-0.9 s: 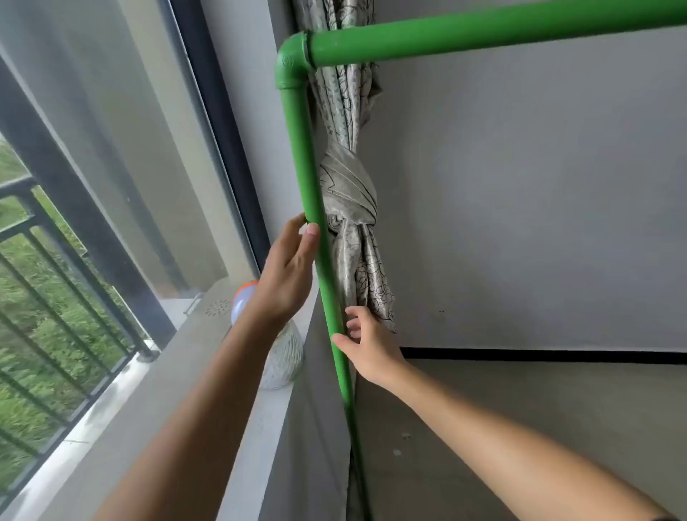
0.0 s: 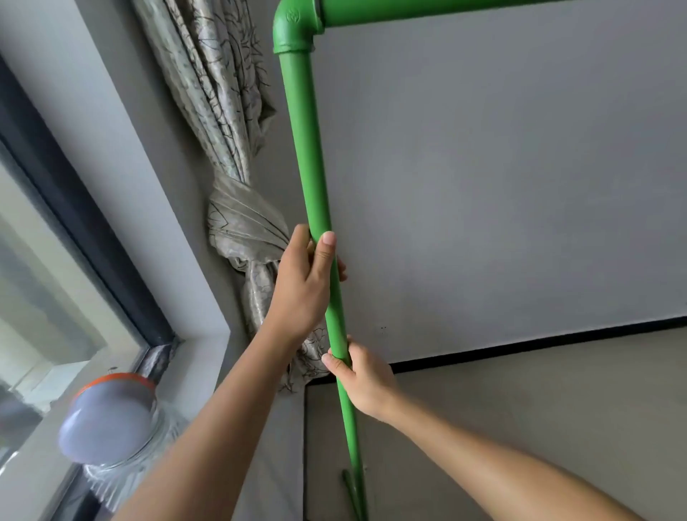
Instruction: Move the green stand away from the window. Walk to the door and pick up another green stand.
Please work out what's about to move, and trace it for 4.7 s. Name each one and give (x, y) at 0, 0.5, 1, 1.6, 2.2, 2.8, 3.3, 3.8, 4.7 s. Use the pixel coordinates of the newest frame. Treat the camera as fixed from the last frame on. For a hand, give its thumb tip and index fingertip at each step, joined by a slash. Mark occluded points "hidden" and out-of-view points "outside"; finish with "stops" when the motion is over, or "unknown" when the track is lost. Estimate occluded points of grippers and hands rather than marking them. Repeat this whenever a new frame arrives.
green pipe clothes rack: (327, 263) (461, 217) (686, 234) outside outside outside outside outside outside
left hand: (331, 229)/(330, 248) (478, 191)/(467, 204) (649, 199)/(644, 197) outside outside outside outside outside outside
right hand: (324, 353)/(334, 358) (435, 295)/(444, 306) (563, 295)/(566, 307) outside outside outside outside outside outside

